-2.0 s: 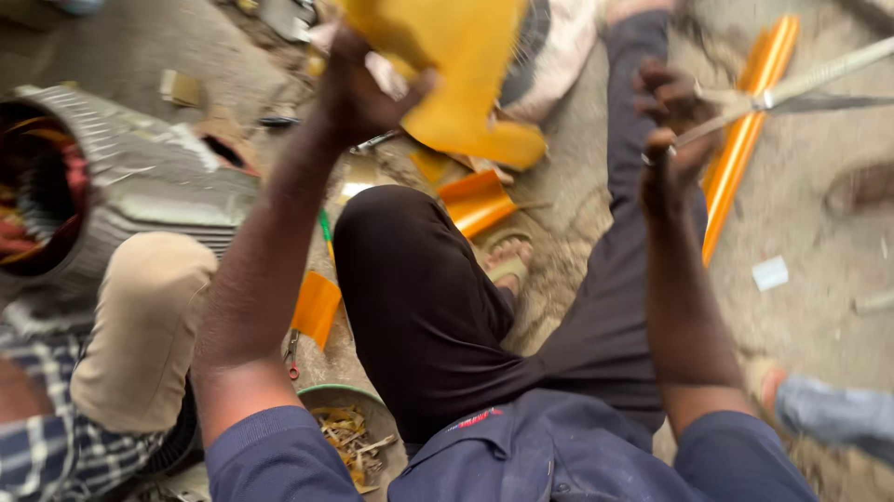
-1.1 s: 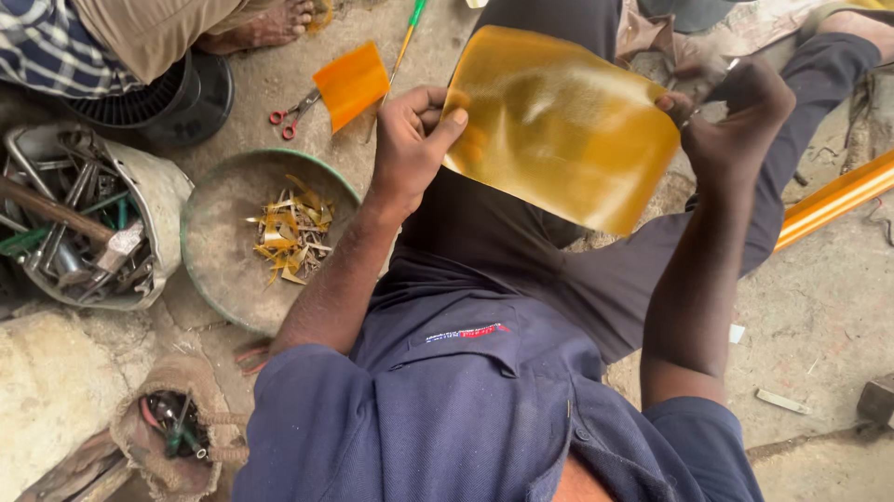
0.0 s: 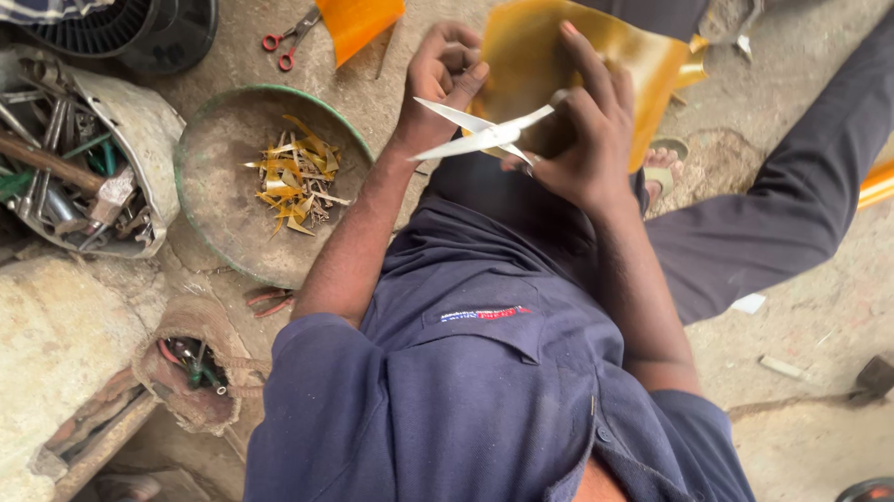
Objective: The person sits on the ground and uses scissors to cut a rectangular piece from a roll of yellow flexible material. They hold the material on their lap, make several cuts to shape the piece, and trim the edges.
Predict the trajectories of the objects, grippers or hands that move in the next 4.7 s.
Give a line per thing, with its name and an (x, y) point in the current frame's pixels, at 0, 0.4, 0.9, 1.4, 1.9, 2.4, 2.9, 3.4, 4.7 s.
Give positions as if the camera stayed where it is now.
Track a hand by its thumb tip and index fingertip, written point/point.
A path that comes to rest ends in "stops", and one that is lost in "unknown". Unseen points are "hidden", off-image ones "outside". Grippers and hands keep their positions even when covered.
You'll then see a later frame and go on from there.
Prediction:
yellow translucent film sheet: (580, 81) (615, 118) (573, 150) (520, 133) (523, 113) (555, 139) (557, 131) (573, 123) (568, 127)
large silver scissors: (497, 135) (591, 192) (559, 213) (502, 165) (517, 128) (598, 139) (578, 133) (536, 134) (510, 124)
printed cardboard template piece: hidden hidden hidden outside outside (529, 96) (559, 134) (555, 125) (526, 128)
left hand: (484, 64)/(473, 43) (434, 21)/(421, 4) unknown
right hand: (501, 153)/(560, 110) (571, 180)/(624, 160) (548, 199)/(594, 175) (486, 193)/(524, 160) (496, 163)/(525, 133) (547, 170)/(564, 103) (577, 132)/(607, 147) (561, 134)/(605, 132) (526, 121)/(573, 131)

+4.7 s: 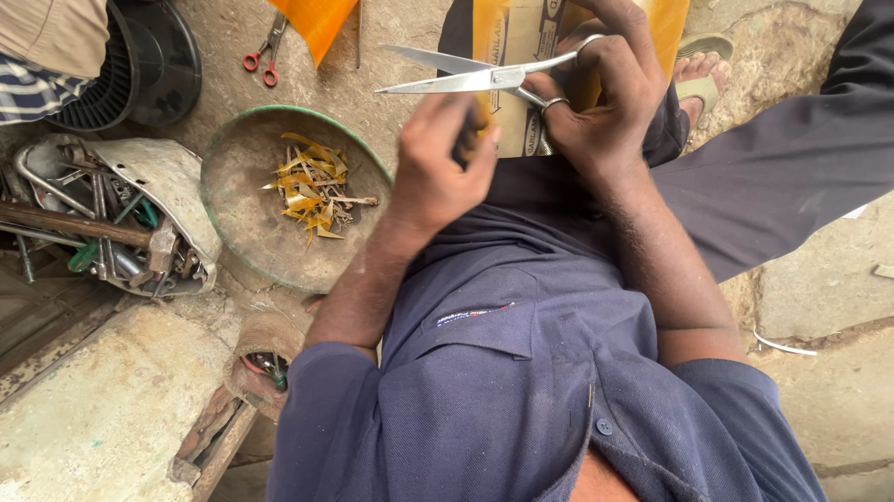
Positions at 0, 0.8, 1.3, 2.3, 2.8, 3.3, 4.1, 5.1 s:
yellow translucent film sheet: (573, 63) (550, 76) (557, 77) (582, 65) (552, 100) (542, 106) (587, 48) (575, 47)
large silver scissors: (506, 78) (559, 47) (537, 37) (547, 77) (547, 73) (583, 89) (552, 114) (530, 97)
printed cardboard template piece: (525, 77) (540, 87) (522, 87) (534, 77) (519, 107) (530, 112) (543, 60) (521, 55)
left hand: (491, 131)/(480, 81) (431, 111)/(434, 82) (456, 127)/(461, 107) (538, 124)/(520, 46) (499, 116)/(506, 66) (517, 110)/(512, 67) (539, 109)/(530, 27) (509, 102)/(511, 28)
right hand: (523, 69)/(578, 66) (563, 70)/(606, 69) (558, 68)/(590, 71) (561, 72)/(574, 68) (567, 73)/(630, 53) (589, 83)/(660, 51) (564, 104)/(575, 91) (543, 111)/(558, 94)

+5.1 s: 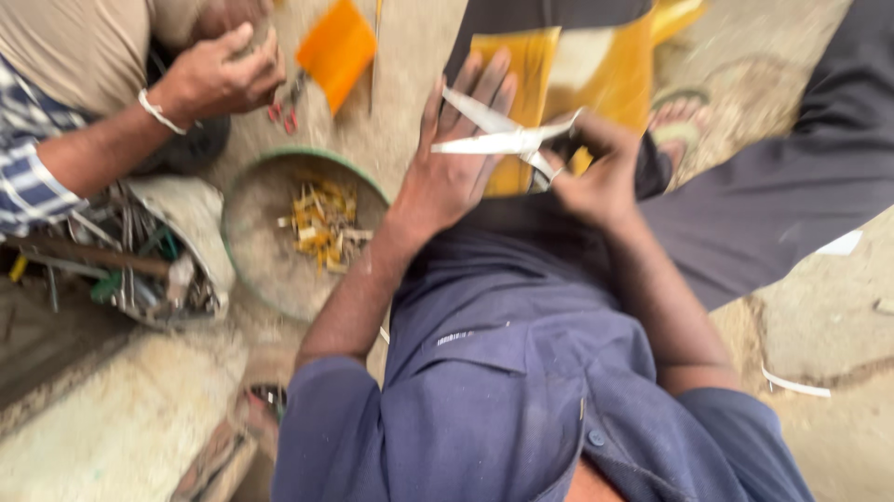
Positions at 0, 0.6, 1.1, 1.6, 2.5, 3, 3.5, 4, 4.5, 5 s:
yellow translucent film sheet: (566, 98) (550, 73) (554, 92) (552, 96) (529, 71) (535, 64) (525, 74) (544, 75) (539, 89) (556, 110)
large silver scissors: (527, 141) (500, 107) (501, 121) (496, 125) (487, 118) (496, 120) (612, 105) (589, 114) (602, 128) (590, 269)
printed cardboard template piece: (517, 105) (491, 78) (502, 99) (494, 107) (466, 82) (474, 80) (472, 86) (483, 91) (470, 100) (464, 111)
left hand: (507, 146)/(506, 82) (501, 128)/(501, 60) (477, 125)/(457, 93) (484, 131)/(491, 109) (470, 110)/(469, 91) (485, 113)/(477, 89) (464, 109)/(471, 68) (479, 125)/(483, 99) (474, 132)/(473, 88) (477, 132)/(456, 81)
right hand: (539, 154)/(553, 139) (515, 122)/(522, 111) (521, 128)/(541, 119) (516, 134)/(526, 121) (503, 150)/(527, 145) (515, 153)/(526, 142) (552, 137)/(550, 131) (533, 162)/(532, 160) (549, 175)/(545, 170) (594, 331)/(607, 324)

